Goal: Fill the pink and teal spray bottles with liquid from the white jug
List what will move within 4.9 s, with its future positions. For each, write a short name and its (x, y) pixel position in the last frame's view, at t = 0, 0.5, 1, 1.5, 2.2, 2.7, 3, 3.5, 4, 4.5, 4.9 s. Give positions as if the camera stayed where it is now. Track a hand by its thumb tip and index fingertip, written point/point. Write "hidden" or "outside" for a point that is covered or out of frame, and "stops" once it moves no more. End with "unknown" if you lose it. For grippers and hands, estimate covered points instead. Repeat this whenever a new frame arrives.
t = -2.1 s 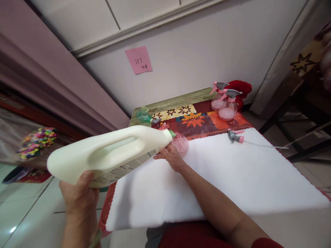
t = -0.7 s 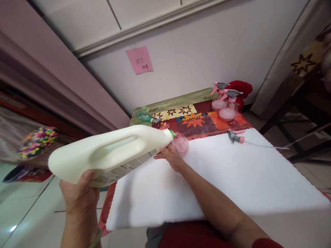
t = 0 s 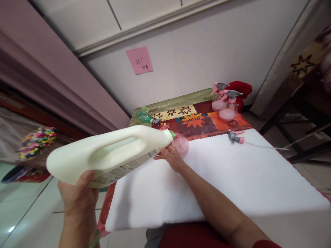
white detergent jug: (111, 156) (111, 156) (111, 155) (110, 156) (110, 155) (110, 156) (110, 156) (110, 156) (124, 158) (122, 146) (124, 150)
left hand: (97, 167)/(84, 156) (97, 166)/(86, 158) (97, 167)/(85, 158) (98, 166)/(85, 159) (98, 166)/(86, 158) (97, 167)/(85, 156) (97, 168)/(82, 154) (97, 168)/(83, 153) (90, 185)/(104, 161) (104, 171)/(117, 164) (138, 190)/(130, 178)
right hand: (160, 149)/(156, 146) (159, 149)/(156, 146) (159, 149)/(156, 146) (159, 149)/(156, 146) (159, 149)/(156, 146) (159, 149)/(156, 146) (159, 149)/(157, 146) (159, 149)/(156, 147) (152, 156)/(154, 139) (113, 156)/(124, 135) (120, 158)/(125, 137)

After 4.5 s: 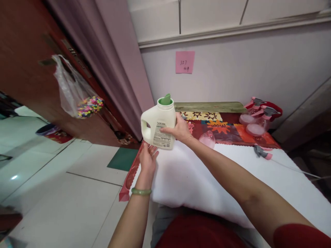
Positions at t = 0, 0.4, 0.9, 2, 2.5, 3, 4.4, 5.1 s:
pink spray bottle: (207, 141) (207, 141) (207, 141) (217, 151) (210, 158) (219, 168) (231, 176) (222, 165)
pink and grey spray head: (262, 152) (262, 152) (262, 152) outside (304, 77) (237, 123) (251, 127) (252, 127)
left hand: (145, 142)/(151, 140) (162, 169)/(154, 158) (166, 168)/(164, 158) (228, 163)/(207, 144) (219, 171)/(200, 149) (231, 186)/(212, 149) (208, 157)/(239, 172) (230, 174)/(206, 157)
right hand: (161, 131)/(170, 117) (159, 136)/(165, 120) (224, 151)/(223, 145) outside/(309, 90) (305, 88)/(280, 96) (242, 133)/(232, 128) (265, 136)/(242, 142) (254, 133)/(238, 138)

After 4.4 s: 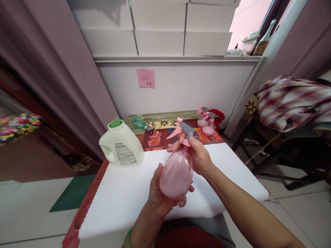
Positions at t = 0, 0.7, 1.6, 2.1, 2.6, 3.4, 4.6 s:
pink spray bottle: (176, 174) (171, 167) (170, 165) (175, 166) (170, 163) (170, 162) hidden
pink and grey spray head: (185, 131) (187, 130) (193, 132) (194, 133) (193, 129) (172, 136) hidden
left hand: (161, 162)/(187, 169) (180, 174)/(158, 163) (169, 170)/(156, 159) (159, 155)/(183, 156) (185, 170)/(155, 160) (155, 157)/(168, 153) (162, 166)/(162, 162)
right hand: (190, 136)/(180, 144) (186, 135)/(180, 141) (189, 139)/(183, 142) (191, 141)/(185, 143) (189, 135)/(183, 139) (166, 162)/(171, 137) unknown

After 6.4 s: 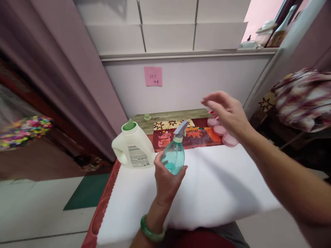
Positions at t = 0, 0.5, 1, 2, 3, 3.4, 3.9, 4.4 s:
teal spray bottle: (173, 158) (192, 165) (207, 191) (205, 191) (188, 147) stops
green and grey spray head: (180, 131) (204, 143) (220, 148) (230, 121) (222, 150) stops
left hand: (184, 166)/(164, 151) (191, 173)/(189, 161) (197, 182)/(210, 178) (193, 180)/(210, 187) (196, 153)/(184, 143) (187, 164)/(174, 151) (138, 182)/(129, 180) (127, 181)/(121, 177)
right hand: (198, 114)/(198, 113) (197, 144)/(193, 148) (216, 155)/(218, 166) (228, 122)/(227, 132) (221, 153)/(222, 144) (196, 157)/(203, 143) (130, 152)/(146, 126) (137, 156)/(147, 138)

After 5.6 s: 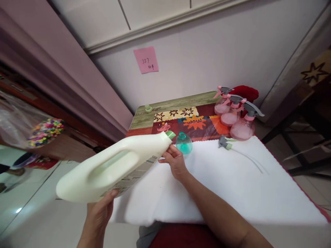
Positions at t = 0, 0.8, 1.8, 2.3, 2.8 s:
white detergent jug: (117, 166) (120, 158) (120, 152) stops
left hand: (118, 184)/(106, 169) (120, 175)/(108, 159) unknown
right hand: (162, 153)/(162, 147) (166, 149)/(165, 143) stops

